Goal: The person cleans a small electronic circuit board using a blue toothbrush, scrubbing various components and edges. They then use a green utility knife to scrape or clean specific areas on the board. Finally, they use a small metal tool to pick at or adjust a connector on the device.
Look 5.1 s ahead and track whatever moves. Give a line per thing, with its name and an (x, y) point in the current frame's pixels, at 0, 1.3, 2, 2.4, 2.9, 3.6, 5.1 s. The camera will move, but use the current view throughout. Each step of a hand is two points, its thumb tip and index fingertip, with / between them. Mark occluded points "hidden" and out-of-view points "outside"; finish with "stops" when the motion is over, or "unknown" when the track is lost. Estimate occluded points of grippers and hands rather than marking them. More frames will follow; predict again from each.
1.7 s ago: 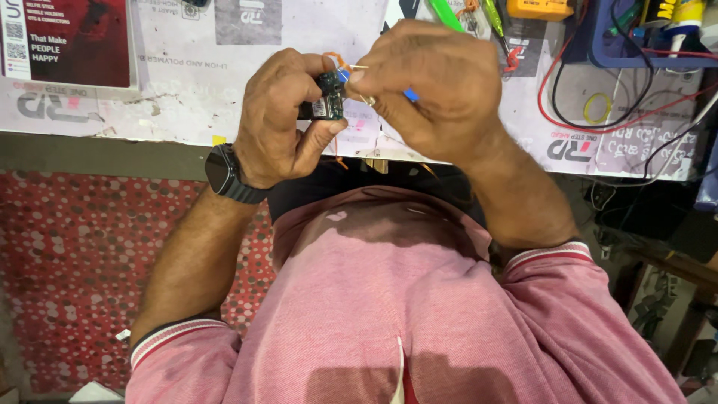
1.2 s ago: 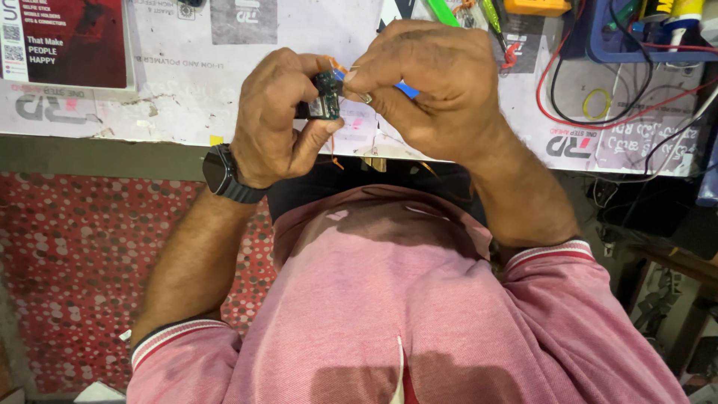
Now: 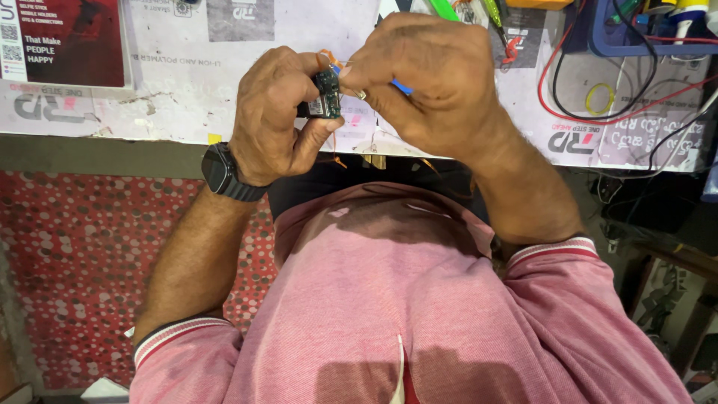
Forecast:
small black circuit board: (324, 95) (326, 100) (313, 95) (312, 94) (311, 95) (308, 95) (316, 95)
left hand: (347, 121)/(313, 90) (348, 124)/(314, 96) (337, 119)/(302, 87) (335, 116)/(300, 88) (336, 119)/(302, 90) (333, 120)/(299, 88) (338, 120)/(306, 92)
right hand: (362, 72)/(356, 76) (346, 80)/(359, 71) (338, 76)/(347, 67) (340, 72)/(348, 66) (341, 75)/(350, 68) stops

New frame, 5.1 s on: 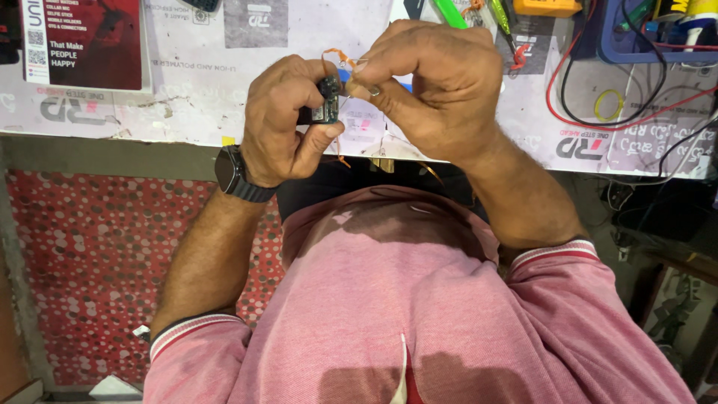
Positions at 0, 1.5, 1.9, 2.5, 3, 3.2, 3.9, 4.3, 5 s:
small black circuit board: (325, 101) (322, 101) (324, 99) (325, 99) (325, 96) (324, 96) (320, 94) (317, 94) (285, 84)
safety pin with orange string: (365, 77) (366, 57) (369, 56) (396, 52) (397, 56) (393, 67) (372, 76) (372, 74) (391, 53)
left hand: (347, 126)/(316, 99) (346, 125)/(313, 98) (347, 123)/(313, 97) (349, 118)/(314, 98) (352, 118)/(314, 93) (350, 118)/(313, 93) (347, 116)/(311, 89) (343, 114)/(308, 87) (318, 96)/(271, 60)
right hand: (350, 85)/(365, 73) (360, 71)/(373, 53) (360, 70)/(374, 53) (405, 65)/(393, 46) (412, 64)/(395, 50) (409, 80)/(392, 56) (374, 100)/(367, 67) (377, 93)/(365, 68) (383, 61)/(375, 43)

